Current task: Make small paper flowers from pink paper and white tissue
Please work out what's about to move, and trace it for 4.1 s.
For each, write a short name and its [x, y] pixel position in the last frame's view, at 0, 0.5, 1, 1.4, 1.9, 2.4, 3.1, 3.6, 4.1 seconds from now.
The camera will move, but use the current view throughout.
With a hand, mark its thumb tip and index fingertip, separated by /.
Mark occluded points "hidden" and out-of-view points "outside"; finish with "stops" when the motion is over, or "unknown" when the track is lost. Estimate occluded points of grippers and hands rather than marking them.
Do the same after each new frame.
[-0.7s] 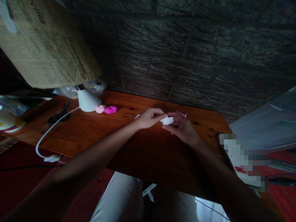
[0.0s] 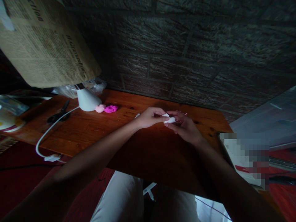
white tissue flower: [169, 119] [170, 118] [170, 120] [168, 117] [168, 116] [168, 117] [166, 118] [165, 114] [166, 114]
left hand: [170, 120]/[168, 119] [170, 121]/[167, 119] [171, 122]/[169, 120] [169, 117]/[165, 118] [168, 122]/[167, 117] [167, 122]/[167, 119] [165, 119]/[165, 115] [162, 111]/[164, 111] [164, 118]/[165, 115]
right hand: [164, 124]/[165, 114] [164, 124]/[166, 114] [165, 124]/[165, 109] [167, 124]/[168, 109] [167, 123]/[167, 112] [166, 124]/[167, 116] [169, 119]/[166, 119] [172, 120]/[166, 119] [175, 116]/[171, 110]

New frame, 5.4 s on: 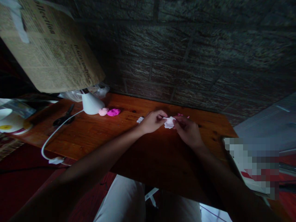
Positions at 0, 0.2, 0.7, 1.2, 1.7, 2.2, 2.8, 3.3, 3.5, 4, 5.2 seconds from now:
white tissue flower: [170, 123] [168, 122] [169, 124] [168, 126] [167, 126] [166, 127] [166, 128] [165, 128] [165, 128] [165, 128] [168, 127]
left hand: [166, 120]/[167, 119] [166, 118]/[165, 119] [169, 121]/[168, 118] [168, 124]/[168, 121] [166, 125]/[167, 121] [167, 124]/[169, 124] [167, 125]/[170, 123] [167, 126]/[169, 124] [166, 127]/[169, 125] [167, 127]/[168, 126] [166, 125]/[169, 121]
right hand: [173, 120]/[171, 119] [172, 122]/[171, 117] [172, 123]/[170, 123] [171, 123]/[169, 123] [172, 121]/[170, 121] [171, 123]/[168, 124] [170, 124]/[167, 124] [169, 124]/[166, 124] [169, 125]/[166, 124] [168, 125]/[165, 125] [170, 123]/[167, 122]

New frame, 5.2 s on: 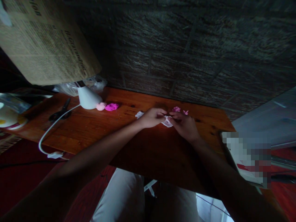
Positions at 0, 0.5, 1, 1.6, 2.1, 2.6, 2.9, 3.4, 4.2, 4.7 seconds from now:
left hand: [165, 119]/[168, 116] [166, 122]/[169, 120] [171, 126]/[170, 125] [169, 127]/[170, 128] [168, 128]/[169, 128] [164, 125]/[169, 126] [165, 127]/[168, 128] [167, 131]/[168, 128] [165, 123]/[167, 123] [165, 122]/[166, 122]
right hand: [169, 118]/[167, 117] [169, 121]/[166, 119] [170, 121]/[168, 117] [169, 121]/[168, 118] [169, 121]/[169, 118] [182, 110]/[180, 111] [174, 117]/[172, 119] [170, 121]/[168, 121] [172, 119]/[170, 117] [170, 125]/[167, 125]

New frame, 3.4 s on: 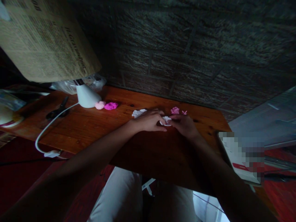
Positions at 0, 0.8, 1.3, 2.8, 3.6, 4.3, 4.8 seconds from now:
left hand: [166, 131]/[167, 127] [164, 122]/[166, 122] [164, 121]/[166, 122] [166, 125]/[168, 126] stops

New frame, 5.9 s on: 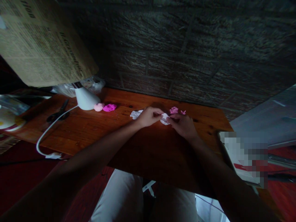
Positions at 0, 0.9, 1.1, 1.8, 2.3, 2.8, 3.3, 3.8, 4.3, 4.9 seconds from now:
white tissue flower: [165, 119] [165, 119] [166, 119] [163, 120] [163, 119] [166, 116] [166, 118] [172, 111] [167, 109] [168, 122]
left hand: [163, 117]/[165, 116] [163, 114]/[164, 117] [164, 116]/[165, 114] [160, 119]/[163, 118] [164, 116]/[162, 115] [163, 118]/[165, 112] [163, 119]/[166, 114] [168, 117]/[168, 109] [165, 116]/[168, 105] [166, 127]/[170, 115]
right hand: [168, 118]/[167, 120] [168, 118]/[166, 119] [169, 118]/[166, 118] [167, 118]/[165, 119] [168, 118]/[166, 119] [169, 115]/[168, 114] [169, 117]/[167, 116] [170, 112]/[171, 111] [169, 116]/[169, 106] [180, 113]/[175, 114]

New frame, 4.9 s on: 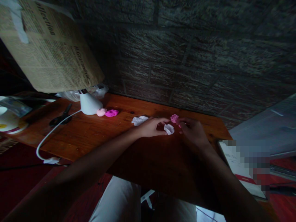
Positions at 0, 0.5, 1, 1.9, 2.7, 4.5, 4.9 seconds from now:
pink paper flower: [174, 118] [174, 118] [176, 117] [191, 127] [193, 128] [192, 127] [192, 126]
left hand: [167, 134]/[171, 123] [167, 132]/[169, 128] stops
right hand: [181, 121]/[176, 122] [174, 122]/[174, 113] [176, 123]/[176, 112] [191, 133]/[185, 123] [191, 137]/[184, 123] [191, 134]/[187, 123] [188, 131]/[186, 122]

